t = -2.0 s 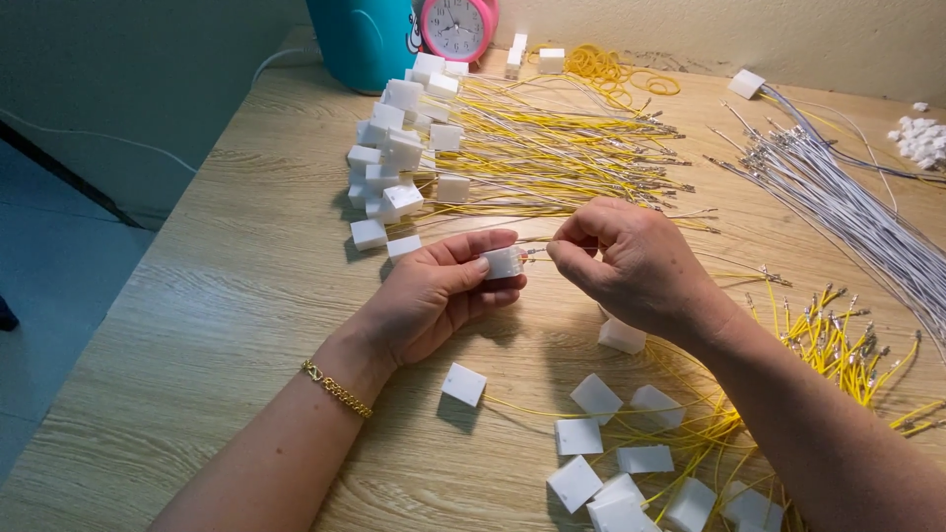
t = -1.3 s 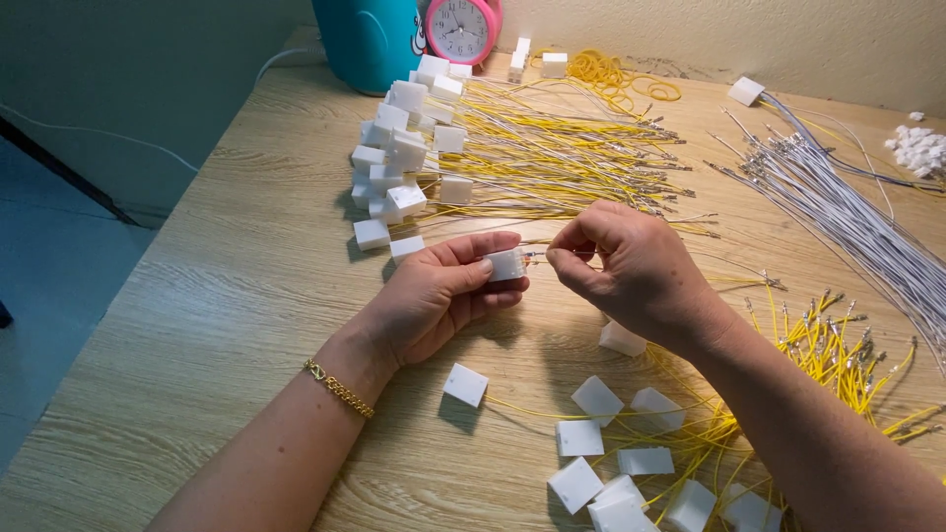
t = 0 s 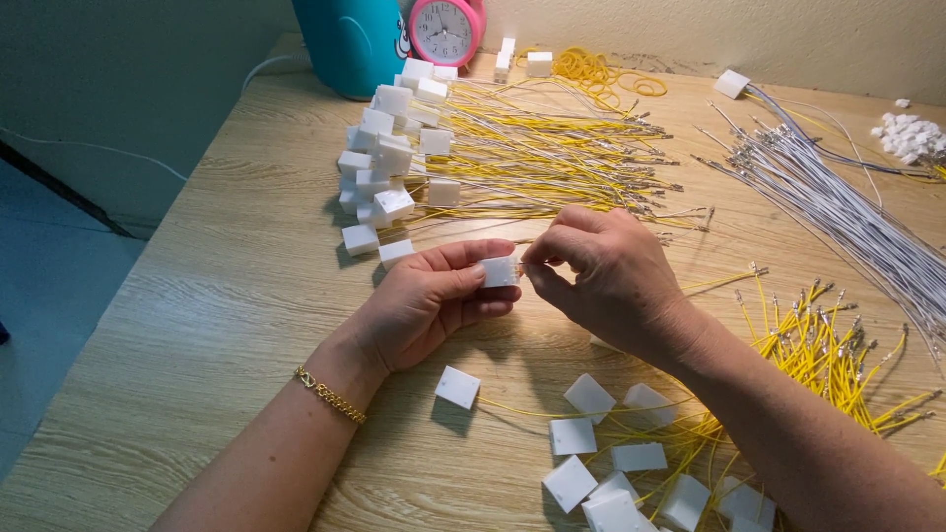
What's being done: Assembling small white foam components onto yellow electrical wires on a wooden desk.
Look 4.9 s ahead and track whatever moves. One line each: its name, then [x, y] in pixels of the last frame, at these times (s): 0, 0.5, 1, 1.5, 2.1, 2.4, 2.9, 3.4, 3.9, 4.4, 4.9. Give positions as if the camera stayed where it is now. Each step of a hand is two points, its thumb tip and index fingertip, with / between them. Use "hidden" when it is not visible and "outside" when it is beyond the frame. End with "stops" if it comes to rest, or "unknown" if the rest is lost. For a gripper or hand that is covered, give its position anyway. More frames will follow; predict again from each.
white connector block with yellow wire: [498, 272] [501, 275] [500, 277] [502, 277] [501, 275] [500, 275] [501, 278] [499, 268] [377, 192] stops
thin grey wire: [522, 265] [523, 268] [521, 268] [524, 269] [523, 268] [522, 268] [523, 269] [522, 261] [513, 189] hidden hidden
left hand: [481, 269]/[506, 245] [486, 272]/[509, 248] [486, 273]/[510, 250] [487, 274]/[512, 249] [486, 273]/[511, 248] [486, 272]/[511, 247] [487, 273]/[511, 249] [482, 264]/[508, 238] [366, 198]/[385, 171] [375, 209]/[376, 162] [465, 356]/[482, 291]
right hand: [533, 263]/[541, 271] [531, 265]/[543, 274] [533, 263]/[537, 270] [533, 261]/[544, 264] [530, 262]/[540, 270] [529, 262]/[539, 268] [530, 258]/[534, 265] [533, 257]/[539, 262] [638, 188]/[635, 185] [624, 217]/[620, 200] [656, 400]/[650, 397]

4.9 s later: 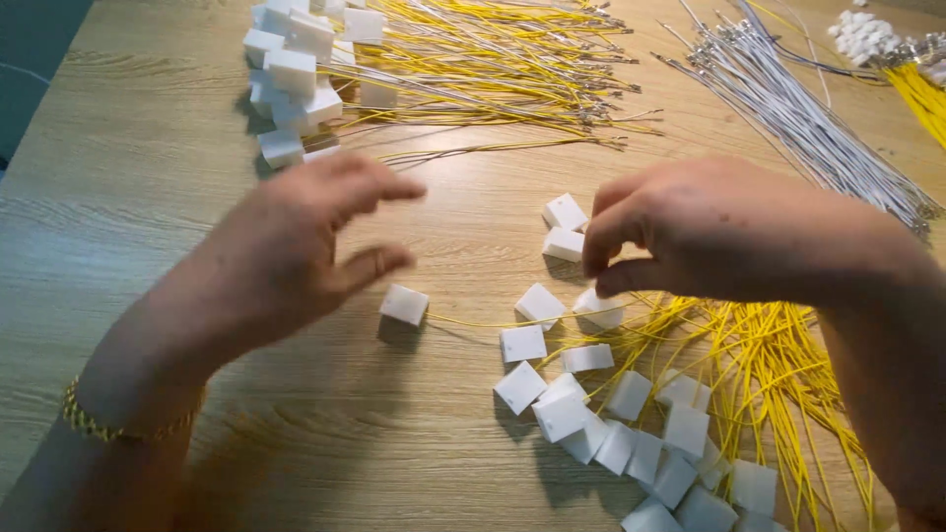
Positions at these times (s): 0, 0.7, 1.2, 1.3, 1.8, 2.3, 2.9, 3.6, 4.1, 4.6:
white connector block with yellow wire: [404, 304] [395, 173] [412, 174] [410, 174] [414, 180] [413, 182] [416, 180] [422, 170] [423, 163] [457, 176]
thin grey wire: hidden hidden hidden hidden hidden [720, 55] [749, 35] [477, 173] [493, 149] [480, 149]
left hand: [404, 258]/[419, 186] [400, 207]/[401, 162] [405, 172]/[413, 140] [405, 172]/[414, 140] [402, 179]/[419, 151] [402, 178]/[418, 153] [405, 179]/[421, 154] [405, 173]/[420, 148] [396, 172]/[417, 147] [449, 149]/[456, 141]
right hand: [603, 294]/[598, 293] [706, 142]/[693, 141] [690, 142]/[674, 139] [721, 104]/[709, 97] [699, 71]/[705, 87] [720, 63]/[714, 63] [747, 40]/[738, 44] [494, 164]/[502, 171] [504, 140]/[515, 149] [488, 144]/[499, 140]

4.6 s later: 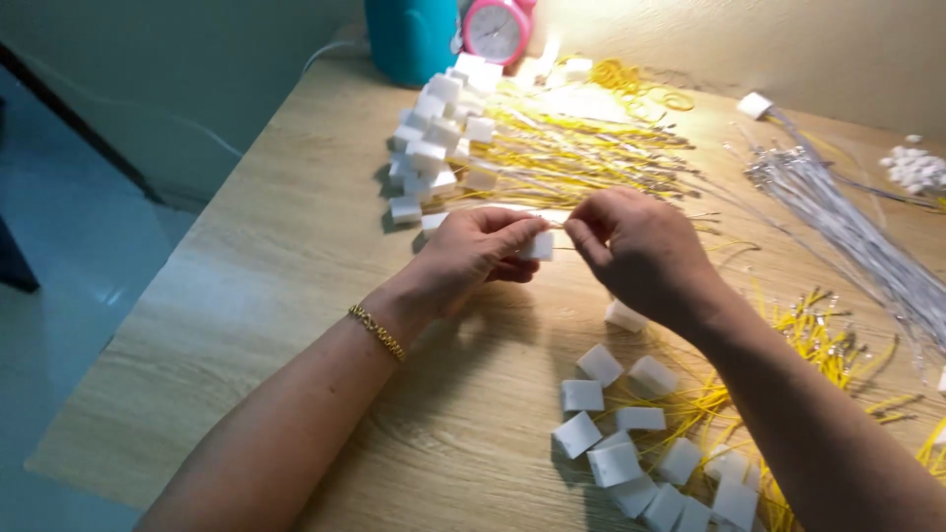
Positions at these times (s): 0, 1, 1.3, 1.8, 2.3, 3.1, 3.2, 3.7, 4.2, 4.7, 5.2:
white connector block with yellow wire: [537, 245] [554, 223] [542, 224] [528, 235] [531, 233] [537, 238] stops
thin grey wire: [562, 226] [663, 261] [656, 257] [550, 221] [573, 221] [564, 229] stops
left hand: [539, 223]/[542, 218] [559, 201]/[566, 205] [547, 199]/[551, 200] [528, 210]/[538, 214] [521, 225]/[539, 212] [523, 231]/[544, 214] [526, 233]/[547, 215] [524, 238]/[543, 221] [528, 234]/[546, 215] stops
right hand: [569, 223]/[578, 221] [346, 519]/[352, 485] [369, 450]/[365, 413] [554, 224]/[553, 223] [583, 216]/[582, 223] [570, 231]/[573, 238] [568, 230]/[570, 240] [564, 232]/[566, 242] [564, 230]/[567, 239] [565, 234]/[568, 245] [565, 226]/[564, 235]

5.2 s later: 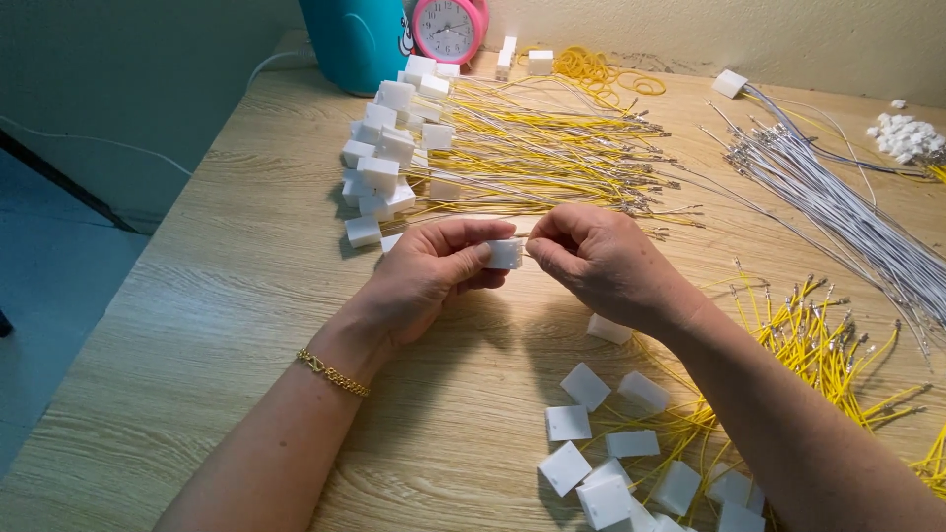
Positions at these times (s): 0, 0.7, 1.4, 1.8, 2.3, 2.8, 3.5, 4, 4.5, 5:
white connector block with yellow wire: [504, 254] [377, 101] [396, 147] stops
thin grey wire: [526, 247] [529, 126] hidden hidden hidden hidden hidden hidden hidden hidden
bunch of white connector blocks with yellow wires: [606, 412] [606, 412] [606, 412] [606, 412] [606, 412] [606, 412] [629, 402] [648, 402] [607, 393] [620, 389]
left hand: [491, 249]/[509, 225] [365, 113]/[386, 98] [420, 150]/[432, 116] [577, 325]/[601, 289] [607, 334]/[619, 312] [631, 368]/[647, 332] [613, 404]/[639, 367] [656, 386]/[667, 378] outside/[734, 482] [605, 413]/[618, 363]
right hand: [530, 238]/[531, 248] [662, 149]/[650, 164] [660, 226]/[651, 220] [655, 349]/[675, 350] [679, 334]/[682, 345] [812, 389]/[794, 393] [742, 357]/[741, 371] [741, 363]/[736, 367] [712, 346]/[712, 345] [744, 318]/[731, 324]

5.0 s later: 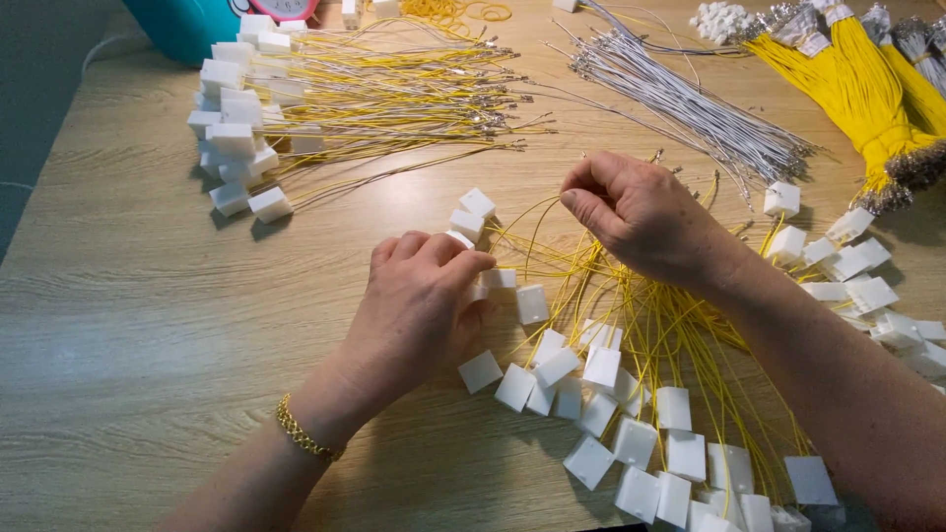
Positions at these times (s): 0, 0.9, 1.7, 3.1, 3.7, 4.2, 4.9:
bunch of white connector blocks with yellow wires: [491, 281] [463, 271] [473, 275] [459, 298] [357, 260] [380, 269] [378, 269]
left hand: [486, 306]/[488, 261] [634, 379]/[571, 350] [510, 218]/[510, 245] [498, 272]/[499, 280] [456, 271]/[450, 271] [586, 263]/[596, 230] [604, 257]/[596, 256]
right hand: [572, 190]/[566, 200] [547, 192]/[557, 204] [592, 208]/[576, 214] [635, 221]/[628, 226] [635, 235]/[637, 236] [619, 229]/[612, 229] [670, 202]/[650, 170]

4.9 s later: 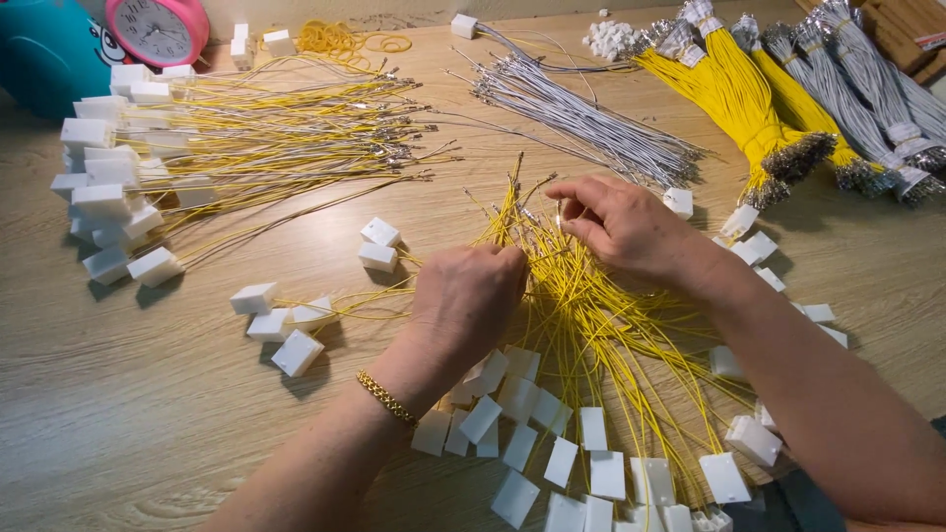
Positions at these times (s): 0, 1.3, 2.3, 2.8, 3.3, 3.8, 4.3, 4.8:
bunch of white connector blocks with yellow wires: [282, 322] [277, 324] [279, 324] [281, 328] [275, 329] [235, 304] [263, 340] [269, 334]
left hand: [516, 280]/[507, 281] [512, 244]/[520, 239] [530, 271]/[526, 268] [535, 255]/[529, 262] [526, 256]/[519, 258] [393, 166]/[404, 158] [456, 215]/[457, 221] [479, 241]/[475, 245]
right hand: [569, 221]/[546, 192] [576, 219]/[562, 210] [557, 232]/[572, 251] [572, 231]/[580, 240] [575, 224]/[584, 238] [528, 226]/[527, 224] [517, 236]/[525, 221] [530, 233]/[537, 226]

